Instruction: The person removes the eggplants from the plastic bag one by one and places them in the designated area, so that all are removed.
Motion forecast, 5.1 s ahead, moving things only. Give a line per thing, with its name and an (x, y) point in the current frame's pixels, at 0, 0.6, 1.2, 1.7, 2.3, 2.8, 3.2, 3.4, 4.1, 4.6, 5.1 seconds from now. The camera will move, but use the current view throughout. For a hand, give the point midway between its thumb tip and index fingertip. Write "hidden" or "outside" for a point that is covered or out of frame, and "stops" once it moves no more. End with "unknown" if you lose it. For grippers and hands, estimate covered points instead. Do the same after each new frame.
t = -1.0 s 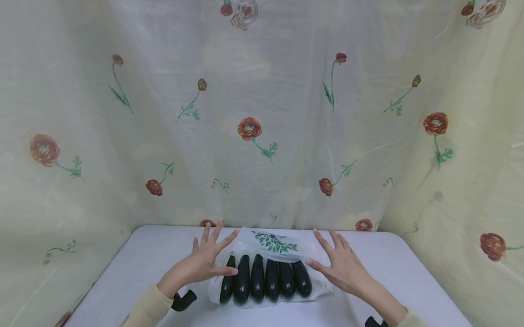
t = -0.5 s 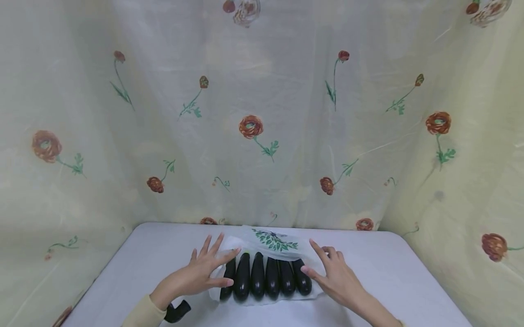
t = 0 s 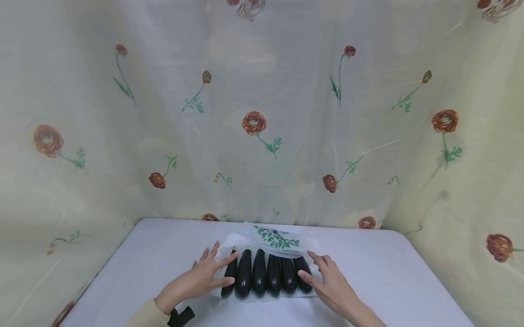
left hand: (244, 258) (247, 254) (240, 239) (244, 238) (241, 241) stops
right hand: (306, 253) (307, 257) (308, 256) (310, 256) (313, 253) (314, 253) (318, 250) (320, 251) (316, 256) (315, 260) (313, 263)

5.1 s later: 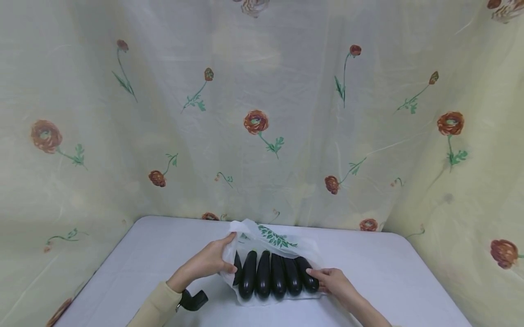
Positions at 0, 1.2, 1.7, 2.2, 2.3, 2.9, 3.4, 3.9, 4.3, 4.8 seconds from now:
dark purple eggplant: (307, 274) (309, 276) (310, 279) (310, 280) (310, 281) (313, 286) (315, 287) (321, 282) (327, 276) (342, 263)
right hand: (314, 264) (313, 268) (315, 272) (316, 275) (317, 276) (321, 282) (323, 282) (329, 278) (335, 273) (348, 263)

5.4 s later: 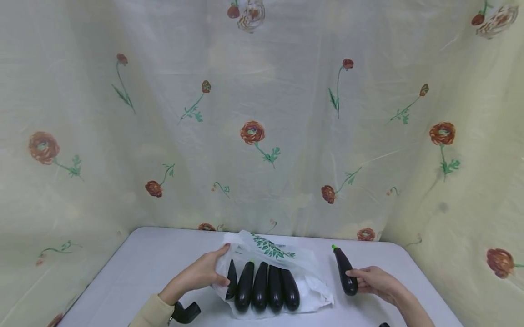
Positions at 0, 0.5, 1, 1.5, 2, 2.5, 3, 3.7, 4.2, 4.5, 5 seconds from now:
right hand: (350, 268) (350, 268) (349, 270) (351, 269) (358, 265) (352, 259) (334, 263) (311, 270) (307, 272) (304, 274) (301, 275)

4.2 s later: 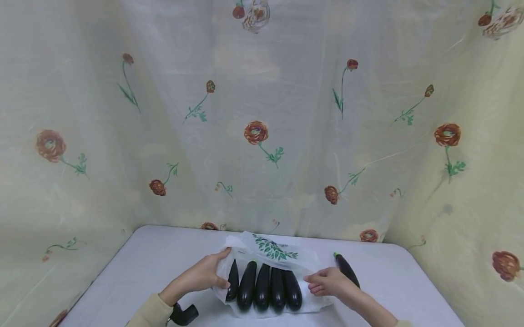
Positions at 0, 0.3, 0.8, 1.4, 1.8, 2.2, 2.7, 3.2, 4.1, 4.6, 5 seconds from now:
dark purple eggplant: (292, 289) (292, 289) (292, 289) (293, 289) (293, 289) (296, 290) (298, 291) (298, 290) (299, 296) stops
right hand: (309, 273) (306, 274) (304, 275) (301, 276) (299, 277) (301, 278) (302, 280) (304, 279) (306, 286) (308, 288) (310, 289)

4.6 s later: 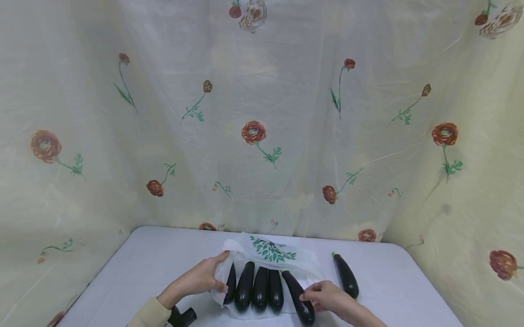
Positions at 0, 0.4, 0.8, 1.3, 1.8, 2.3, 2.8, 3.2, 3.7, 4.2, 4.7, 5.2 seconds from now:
dark purple eggplant: (299, 298) (299, 299) (301, 300) (304, 299) (318, 288) (337, 279) (352, 272) (362, 270) (363, 274) stops
right hand: (307, 288) (308, 290) (309, 289) (313, 289) (326, 279) (343, 270) (357, 265) (367, 264) (367, 268) (368, 270) (370, 268) (358, 259)

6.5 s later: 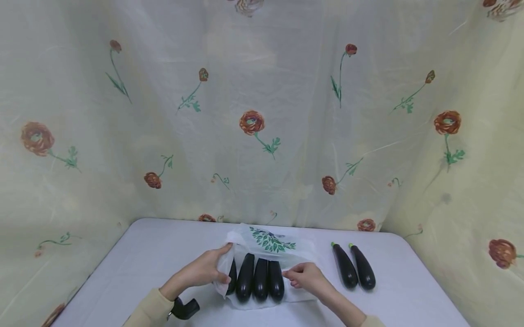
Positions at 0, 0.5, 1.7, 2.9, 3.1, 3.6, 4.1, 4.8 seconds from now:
dark purple eggplant: (276, 280) (276, 280) (277, 281) (288, 285) (289, 285) (295, 288) (302, 288) (317, 283)
right hand: (291, 267) (288, 269) (284, 271) (295, 277) (297, 278) (303, 281) (310, 281) (325, 276)

